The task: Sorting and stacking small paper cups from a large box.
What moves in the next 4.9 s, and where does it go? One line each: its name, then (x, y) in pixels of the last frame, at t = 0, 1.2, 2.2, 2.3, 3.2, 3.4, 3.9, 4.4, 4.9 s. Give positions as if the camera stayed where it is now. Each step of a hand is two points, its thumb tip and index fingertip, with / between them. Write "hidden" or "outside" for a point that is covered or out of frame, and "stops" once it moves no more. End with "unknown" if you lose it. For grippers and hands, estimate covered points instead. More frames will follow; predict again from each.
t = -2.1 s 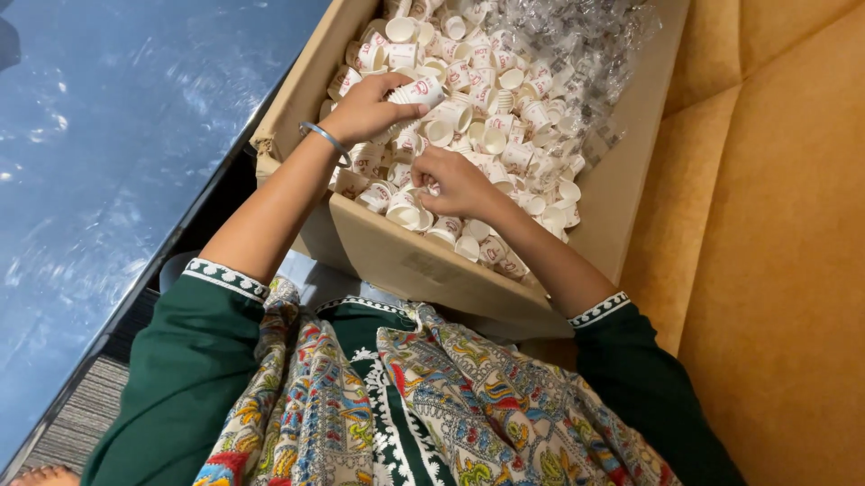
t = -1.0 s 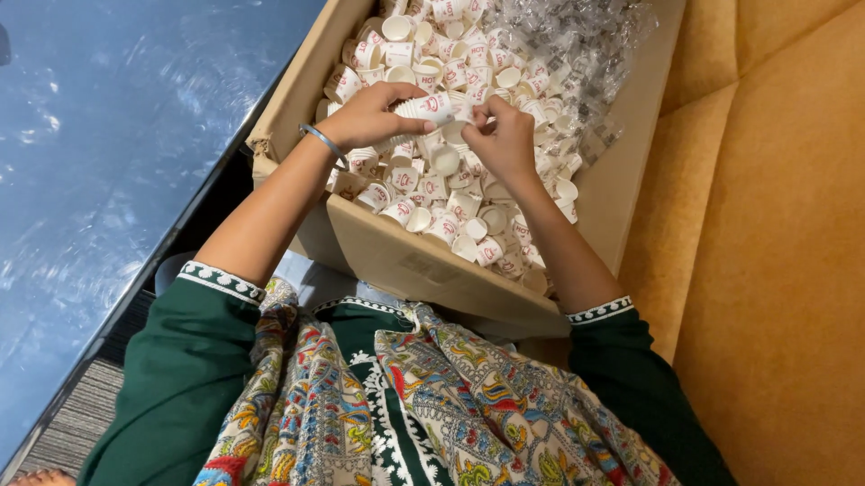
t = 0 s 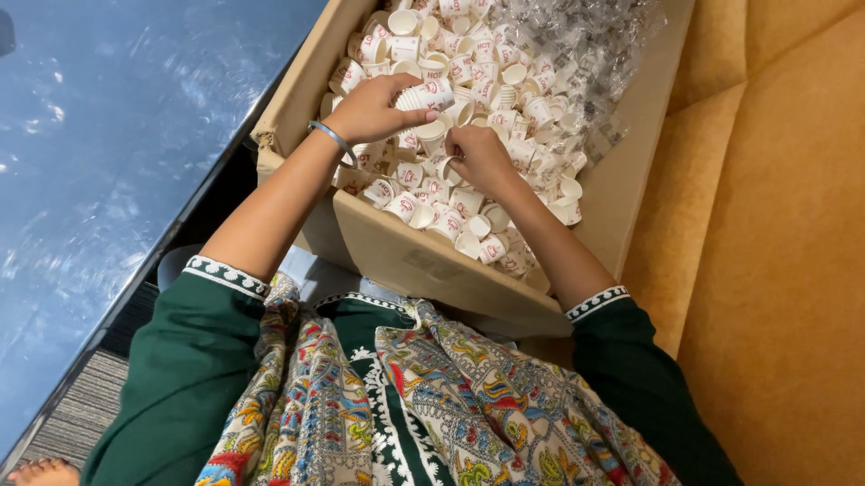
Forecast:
stack of nested white paper cups: (423, 97) (427, 106) (430, 108) (430, 89) (426, 97) (429, 106) (413, 48) (407, 46) (396, 45)
small white paper cup: (451, 170) (458, 130) (472, 92) (454, 86) hidden hidden hidden hidden hidden
small white paper cup: hidden hidden hidden hidden (476, 95) (452, 101) (431, 36) (423, 34) (413, 32)
left hand: (433, 119)/(423, 87) (436, 129)/(427, 99) (435, 127)/(434, 102) (433, 112)/(429, 86) (436, 111)/(428, 87) (437, 120)/(431, 93) (426, 61)/(413, 42) (422, 60)/(407, 43) (414, 57)/(394, 32)
right hand: (449, 159)/(452, 150) (463, 137)/(471, 131) (470, 109)/(478, 111) (476, 115)/(479, 110) (478, 101)/(485, 101) (469, 102)/(472, 93) (403, 224)/(376, 200) (447, 149)/(449, 127) (366, 155)/(361, 144)

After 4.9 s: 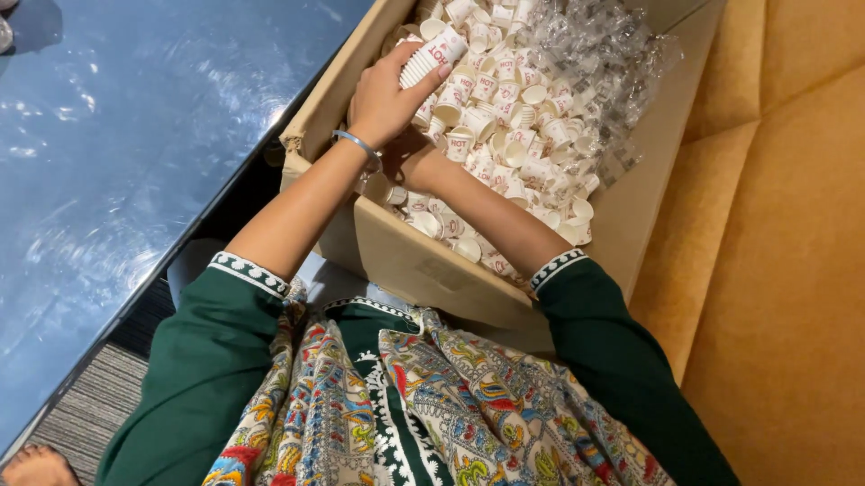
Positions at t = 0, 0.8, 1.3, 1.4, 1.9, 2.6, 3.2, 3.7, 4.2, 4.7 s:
stack of nested white paper cups: (430, 59) (452, 86) (450, 101) (451, 103) (447, 103) (453, 127) (451, 115) (447, 103) stops
small white paper cup: (447, 47) (470, 80) (469, 98) hidden hidden hidden hidden hidden hidden hidden
small white paper cup: hidden (497, 120) (509, 95) (487, 103) (466, 100) hidden hidden hidden hidden hidden
small white paper cup: hidden hidden hidden hidden hidden (499, 130) (471, 112) (466, 99) stops
left hand: (446, 71)/(428, 47) (461, 101)/(451, 85) (459, 117)/(450, 98) (459, 120)/(451, 100) (454, 122)/(444, 96) (453, 140)/(446, 117) (460, 136)/(452, 111) (455, 124)/(440, 101) stops
right hand: (389, 163)/(385, 151) (486, 134)/(503, 92) (516, 102)/(528, 81) (493, 117)/(508, 91) (462, 159)/(452, 142) (508, 126)/(514, 123) (501, 137)/(503, 110) (431, 157)/(433, 150) (436, 158)/(442, 153) (459, 158)/(458, 151)

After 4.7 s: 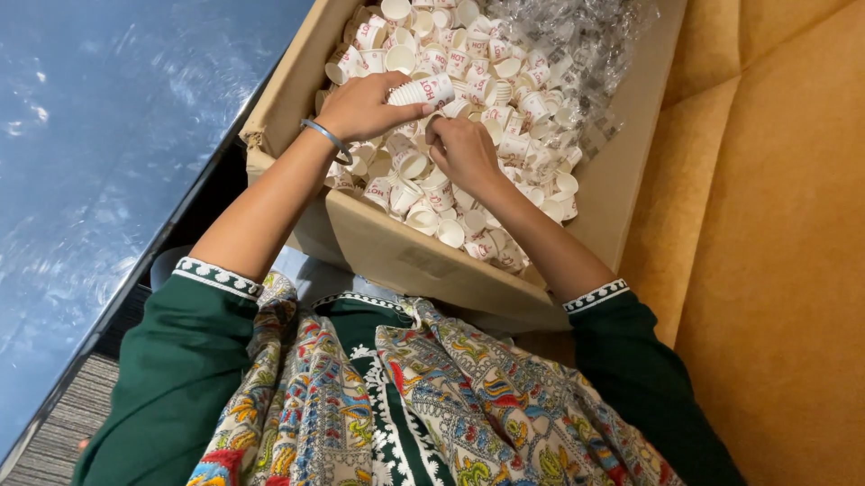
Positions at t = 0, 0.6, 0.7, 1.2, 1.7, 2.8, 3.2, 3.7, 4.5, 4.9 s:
stack of nested white paper cups: (419, 93) (418, 91) (417, 91) (416, 90) (415, 97) (408, 85) (408, 91) (415, 103) (410, 121) (416, 111)
small white paper cup: hidden hidden hidden (435, 137) (459, 119) (430, 82) hidden hidden hidden hidden
small white paper cup: hidden hidden hidden hidden hidden hidden (443, 97) (469, 86) (440, 101) hidden
left hand: (427, 112)/(412, 88) (426, 112)/(412, 91) (425, 112)/(411, 90) (425, 111)/(409, 88) (423, 117)/(409, 91) (420, 100)/(401, 78) (419, 103)/(399, 76) (420, 120)/(406, 93) (426, 101)/(428, 110) (428, 88)/(429, 105)
right hand: (434, 144)/(433, 138) (402, 148)/(400, 136) (405, 150)/(401, 135) (423, 140)/(429, 131) (464, 112)/(473, 92) (388, 150)/(394, 130) (459, 99)/(448, 87) (487, 74)/(474, 70) (452, 90)/(451, 54) (380, 146)/(463, 61)

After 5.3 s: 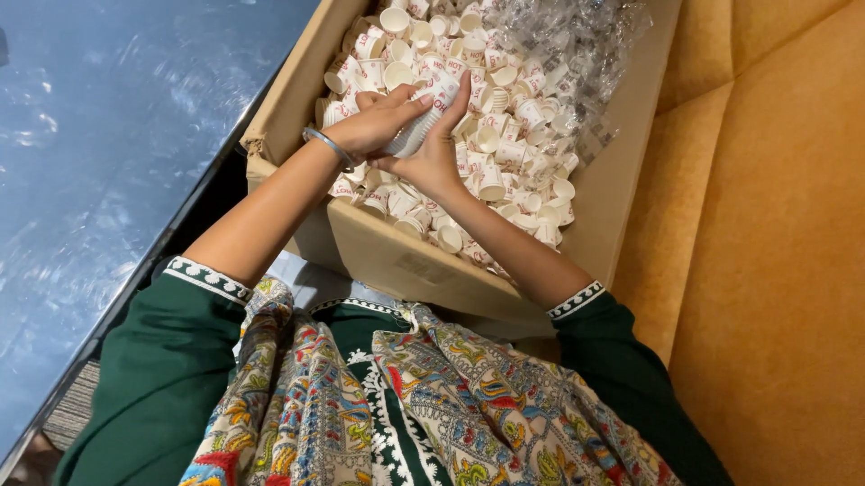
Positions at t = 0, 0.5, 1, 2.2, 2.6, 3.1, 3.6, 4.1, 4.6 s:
stack of nested white paper cups: (419, 119) (428, 120) (565, 58) (463, 112) (466, 102) (452, 112) (460, 105) (422, 172) (431, 139)
clear printed plastic sleeve: hidden hidden hidden (423, 83) (431, 64) (424, 48) (415, 63) (389, 32) (401, 30)
left hand: (426, 101)/(424, 96) (428, 97)/(422, 103) (478, 156)/(472, 139) (416, 90)/(431, 76) (416, 115)/(447, 58) (413, 53)/(425, 45) (404, 92)/(423, 43) (389, 18)/(401, 20) (404, 30)/(412, 33)
right hand: (368, 158)/(464, 79) (391, 152)/(478, 63) (519, 101)/(626, 18) (441, 164)/(509, 41) (456, 127)/(510, 49) (439, 142)/(496, 50) (438, 151)/(502, 45) (432, 232)/(413, 99) (424, 198)/(443, 71)

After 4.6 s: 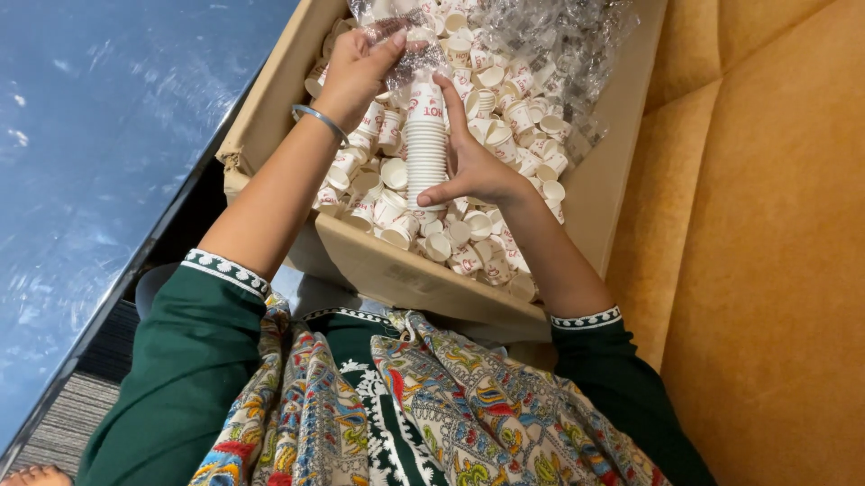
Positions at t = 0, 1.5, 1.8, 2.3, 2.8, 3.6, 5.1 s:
stack of nested white paper cups: (427, 143) (432, 133) (429, 133) (431, 124) (415, 108) (427, 90) (409, 85)
clear printed plastic sleeve: (397, 36) (394, 29) (384, 27) (392, 31) (384, 33) (419, 41) (409, 85)
left hand: (400, 36)/(408, 39) (400, 44)/(414, 45) (403, 46)/(418, 50) (405, 46)/(416, 54) (377, 13)/(384, 34) (436, 77)/(419, 24) (427, 57)/(425, 63)
right hand: (420, 201)/(439, 77) (416, 182)/(457, 61) (407, 184)/(457, 66) (406, 177)/(454, 62) (403, 154)/(418, 80) (419, 127)/(474, 75) (431, 134)/(439, 115)

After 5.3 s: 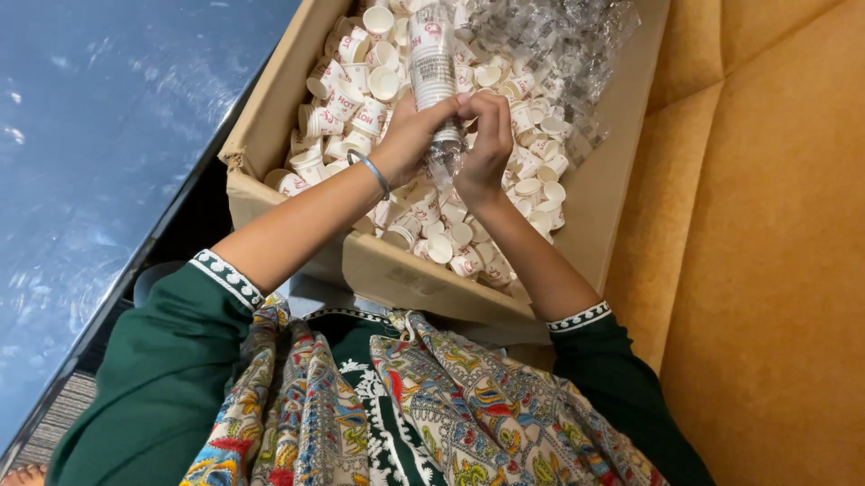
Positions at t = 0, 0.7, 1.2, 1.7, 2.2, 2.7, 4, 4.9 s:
stack of nested white paper cups: (435, 78) (414, 88) (391, 75) (440, 138) (449, 125) (454, 115) (461, 110) (461, 106)
clear printed plastic sleeve: (435, 84) (416, 94) (395, 83) (435, 143) (447, 126) (451, 115) (461, 110) (461, 106)
left hand: (458, 93)/(452, 90) (419, 64)/(426, 79) (405, 55)/(402, 68) (449, 119)/(449, 129) (428, 130)/(444, 103) (423, 110)/(421, 87) (435, 110)/(438, 106) (427, 101)/(372, 53)
right hand: (455, 119)/(466, 109) (445, 117)/(457, 116) (442, 133)/(442, 128) (475, 99)/(481, 95) (475, 103)/(477, 98) (481, 98)/(491, 92) (490, 99)/(496, 97) (468, 109)/(510, 91)

